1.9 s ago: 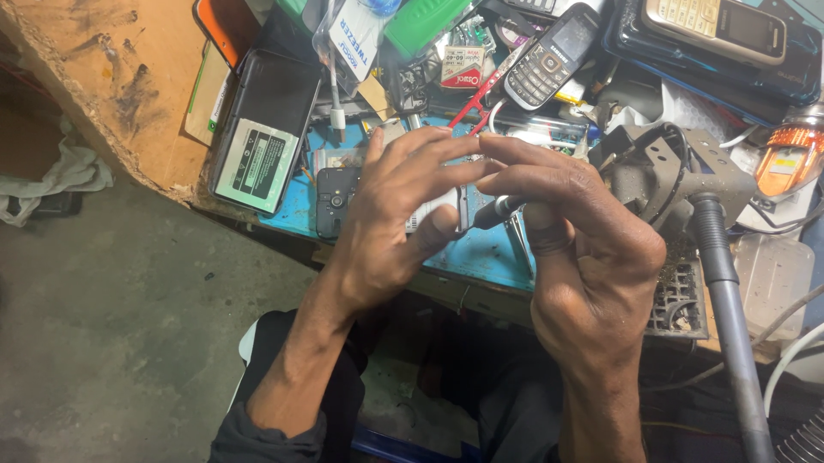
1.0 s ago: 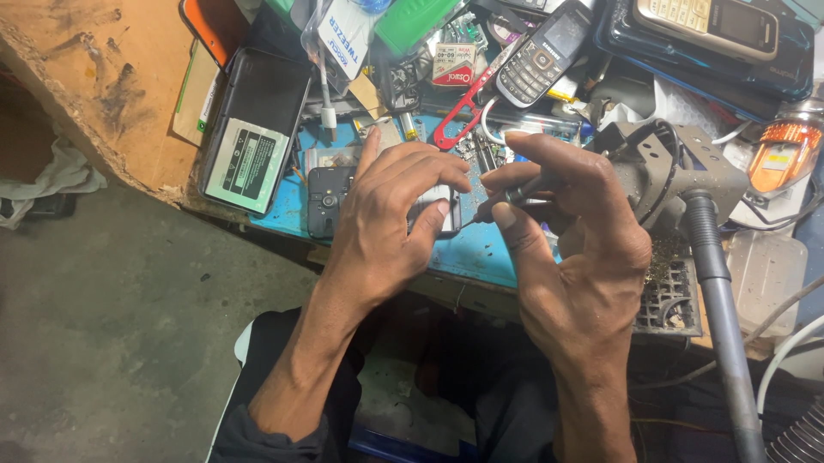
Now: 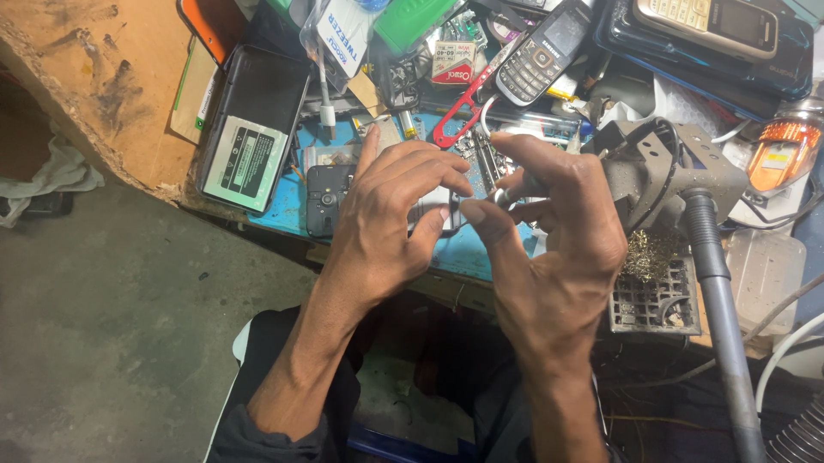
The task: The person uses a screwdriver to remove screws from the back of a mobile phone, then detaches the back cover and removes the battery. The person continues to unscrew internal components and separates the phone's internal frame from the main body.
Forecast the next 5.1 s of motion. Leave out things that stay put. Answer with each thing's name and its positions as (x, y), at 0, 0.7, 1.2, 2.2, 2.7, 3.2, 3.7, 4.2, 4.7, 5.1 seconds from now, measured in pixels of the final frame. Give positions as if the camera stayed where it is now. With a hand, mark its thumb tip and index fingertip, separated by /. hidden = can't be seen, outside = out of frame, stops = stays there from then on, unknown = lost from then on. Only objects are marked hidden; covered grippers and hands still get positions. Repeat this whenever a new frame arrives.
dark precision screwdriver: (506, 197) (500, 190) (523, 189) (514, 192) stops
right hand: (466, 202)/(505, 147) (454, 204)/(503, 127) (479, 197)/(539, 126) (476, 200)/(511, 139) (470, 202)/(509, 137) (476, 203)/(515, 139) stops

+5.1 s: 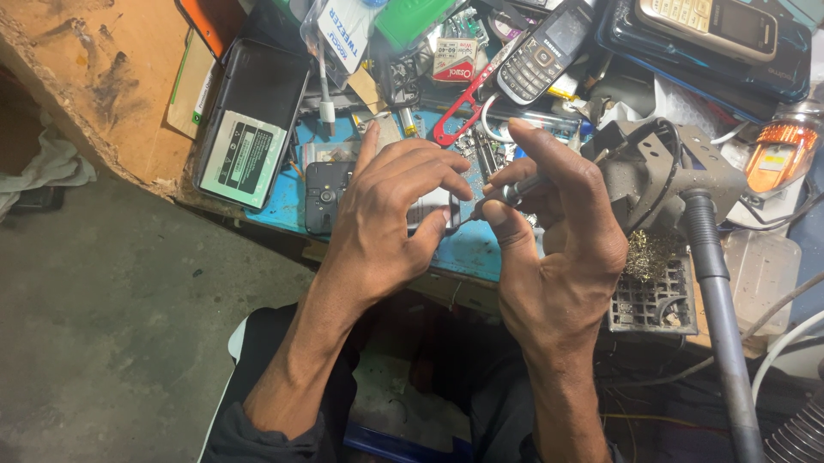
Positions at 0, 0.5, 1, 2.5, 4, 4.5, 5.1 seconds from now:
dark precision screwdriver: (515, 193) (497, 197) (518, 195) (508, 199) (506, 204) stops
left hand: (445, 211)/(464, 201) (451, 212)/(464, 197) (446, 211)/(463, 199) (487, 212)/(498, 198) (434, 162)/(474, 171) (407, 157)/(446, 152) (420, 167)/(460, 156)
right hand: (472, 201)/(520, 141) (478, 211)/(493, 149) (487, 205)/(520, 140) (512, 182)/(500, 160) (508, 189)/(487, 170) (509, 188)/(481, 178) (514, 191)/(483, 185)

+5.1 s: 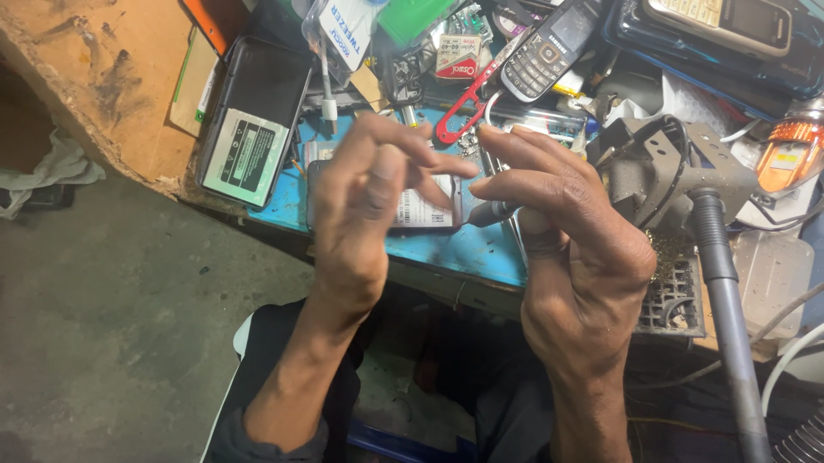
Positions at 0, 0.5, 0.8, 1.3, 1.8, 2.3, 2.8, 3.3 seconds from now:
dark precision screwdriver: (505, 207) (510, 199) (527, 200) (534, 201) (535, 202) (538, 198) (562, 195) (554, 195)
left hand: (420, 169)/(463, 157) (412, 155)/(429, 152) (415, 154)/(431, 154) (451, 231)/(460, 205) (449, 238)/(459, 199) (452, 237)/(458, 201) (455, 237)/(455, 219) (449, 236)/(455, 222)
right hand: (517, 193)/(485, 187) (476, 212)/(504, 157) (481, 206)/(523, 167) (491, 206)/(537, 161) (485, 202)/(532, 165) (492, 206)/(546, 160) (512, 187)/(587, 155) (505, 195)/(573, 152)

